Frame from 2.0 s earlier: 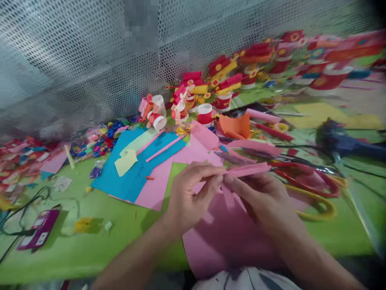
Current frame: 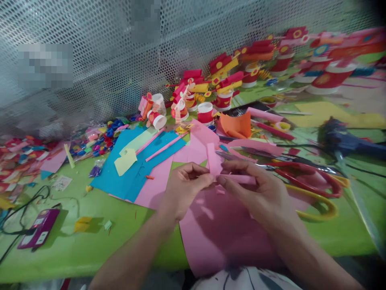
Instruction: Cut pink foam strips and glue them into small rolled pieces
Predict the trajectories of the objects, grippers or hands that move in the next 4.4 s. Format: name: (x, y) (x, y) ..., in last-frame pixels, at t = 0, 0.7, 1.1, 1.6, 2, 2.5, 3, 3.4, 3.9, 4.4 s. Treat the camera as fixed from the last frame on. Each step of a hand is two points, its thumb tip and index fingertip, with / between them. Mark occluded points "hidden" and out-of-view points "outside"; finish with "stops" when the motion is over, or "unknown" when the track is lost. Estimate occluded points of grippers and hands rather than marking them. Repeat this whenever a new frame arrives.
folded pink foam strip: (217, 174) (222, 174) (218, 179) (207, 168) (207, 170) (218, 176) (220, 174) (218, 167) (220, 171) (220, 183)
left hand: (217, 174)/(210, 175) (216, 168)/(213, 176) (212, 166)/(208, 177) (213, 165)/(204, 177) (215, 166)/(208, 174) (223, 176)/(218, 178) (220, 174)/(214, 171) (222, 177)/(216, 171) (214, 173)/(218, 171) (221, 174)/(214, 175)
right hand: (219, 175)/(223, 163) (220, 174)/(221, 176) (225, 178)/(216, 175) (218, 179)/(213, 169) (226, 169)/(219, 164) (218, 174)/(217, 174) (219, 170)/(219, 172) (221, 171)/(220, 176) (222, 170)/(222, 177) (219, 174)/(219, 181)

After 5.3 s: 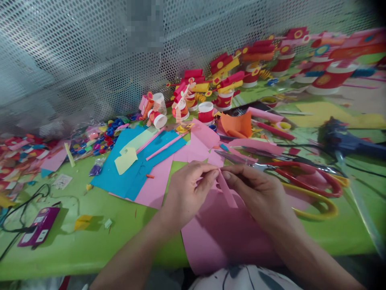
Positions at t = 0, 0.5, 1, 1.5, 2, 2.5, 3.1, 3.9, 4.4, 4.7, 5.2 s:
folded pink foam strip: (223, 181) (222, 181) (221, 176) (218, 175) (216, 172) (217, 170) (218, 170) (218, 172) (218, 171) (216, 177) (226, 177)
left hand: (218, 172)/(224, 172) (218, 174)/(223, 175) (219, 176)/(223, 169) (219, 175)/(218, 169) (218, 170)/(216, 170) (217, 167)/(217, 168) (218, 169)/(218, 168) (221, 173)/(222, 172) (223, 175)/(222, 168) (220, 179)/(220, 172) (226, 179)/(223, 169)
right hand: (220, 172)/(217, 173) (221, 173)/(218, 175) (218, 174)/(219, 173) (215, 177)/(215, 173) (216, 174)/(214, 172) (216, 174)/(213, 170) (215, 174)/(215, 171) (218, 171)/(220, 177) (220, 172)/(219, 177) (217, 177)/(218, 178) (230, 172)/(233, 177)

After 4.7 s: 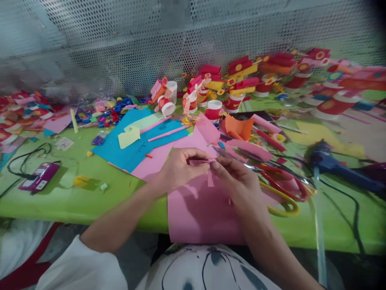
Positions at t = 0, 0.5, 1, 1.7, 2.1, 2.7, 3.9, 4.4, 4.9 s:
folded pink foam strip: (210, 164) (219, 164) (222, 169) (219, 166) (219, 164) (221, 164) (218, 169) (216, 167) (216, 178)
left hand: (213, 165)/(215, 160) (219, 165)/(218, 158) (222, 161)/(219, 161) (216, 158)/(215, 164) (215, 159)/(215, 162) (217, 164)/(223, 159) (218, 166)/(222, 162) (219, 165)/(219, 163) (216, 168)/(215, 165)
right hand: (212, 163)/(211, 165) (223, 161)/(225, 166) (221, 164)/(222, 167) (216, 169)/(216, 165) (216, 165)/(214, 166) (220, 162)/(218, 168) (220, 163)/(224, 166) (219, 165)/(224, 165) (213, 169)/(223, 160)

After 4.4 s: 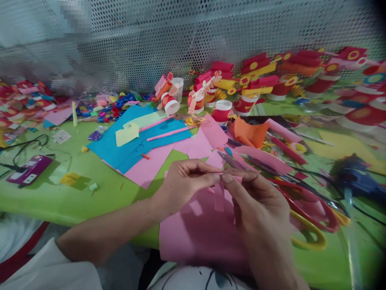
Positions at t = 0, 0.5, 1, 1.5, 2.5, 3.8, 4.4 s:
folded pink foam strip: (221, 177) (219, 191) (221, 168) (228, 171) (221, 171) (207, 175) (210, 173)
left hand: (225, 176)/(225, 173) (220, 179)/(219, 175) (216, 160)/(210, 158) (219, 169)/(214, 163) (220, 172)/(214, 171) (218, 169)/(207, 172) (221, 169)/(218, 175)
right hand: (224, 175)/(230, 175) (217, 180)/(229, 170) (225, 172)/(223, 166) (222, 173)/(222, 171) (211, 176)/(217, 179) (214, 180)/(212, 172) (215, 177)/(216, 171)

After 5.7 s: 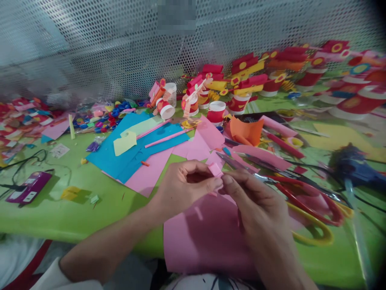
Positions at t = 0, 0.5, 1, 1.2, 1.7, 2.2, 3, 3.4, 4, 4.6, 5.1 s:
folded pink foam strip: (216, 172) (217, 176) (215, 173) (217, 176) (214, 183) (220, 181) (220, 175) (218, 175) (219, 174) (211, 181) (219, 176)
left hand: (227, 182)/(222, 178) (223, 184)/(220, 182) (218, 174)/(216, 178) (218, 178)/(219, 177) (221, 175)/(218, 176) (219, 175)/(223, 176) (217, 174)/(222, 174) (216, 178)/(220, 169) (218, 171)/(219, 170) (210, 182)/(225, 178) (213, 169)/(212, 162)
right hand: (223, 176)/(219, 179) (221, 176)/(221, 183) (216, 178)/(215, 177) (220, 177)/(223, 180) (220, 180)/(223, 183) (218, 181)/(222, 183) (219, 179)/(220, 176) (218, 178)/(216, 177) (219, 177)/(220, 173) (214, 182)/(212, 183) (209, 182)/(216, 172)

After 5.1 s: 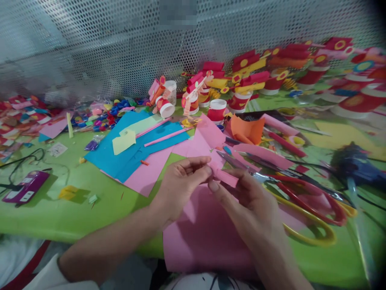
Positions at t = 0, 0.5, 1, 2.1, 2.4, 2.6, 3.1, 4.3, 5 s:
folded pink foam strip: (220, 175) (221, 176) (215, 170) (211, 177) (211, 176) (212, 176) (215, 176) (223, 180) (220, 180)
left hand: (214, 168)/(213, 161) (217, 179)/(216, 176) (214, 176)/(209, 177) (213, 171)/(207, 176) (212, 171)/(212, 172) (211, 171)/(216, 170) (215, 172)/(213, 172) (225, 181)/(226, 173) (219, 170)/(214, 176)
right hand: (210, 182)/(217, 171) (214, 180)/(218, 187) (211, 182)/(217, 177) (214, 183)/(212, 176) (217, 184)/(215, 177) (217, 184)/(214, 177) (218, 183)/(216, 175) (225, 178)/(226, 172) (221, 176)/(222, 172)

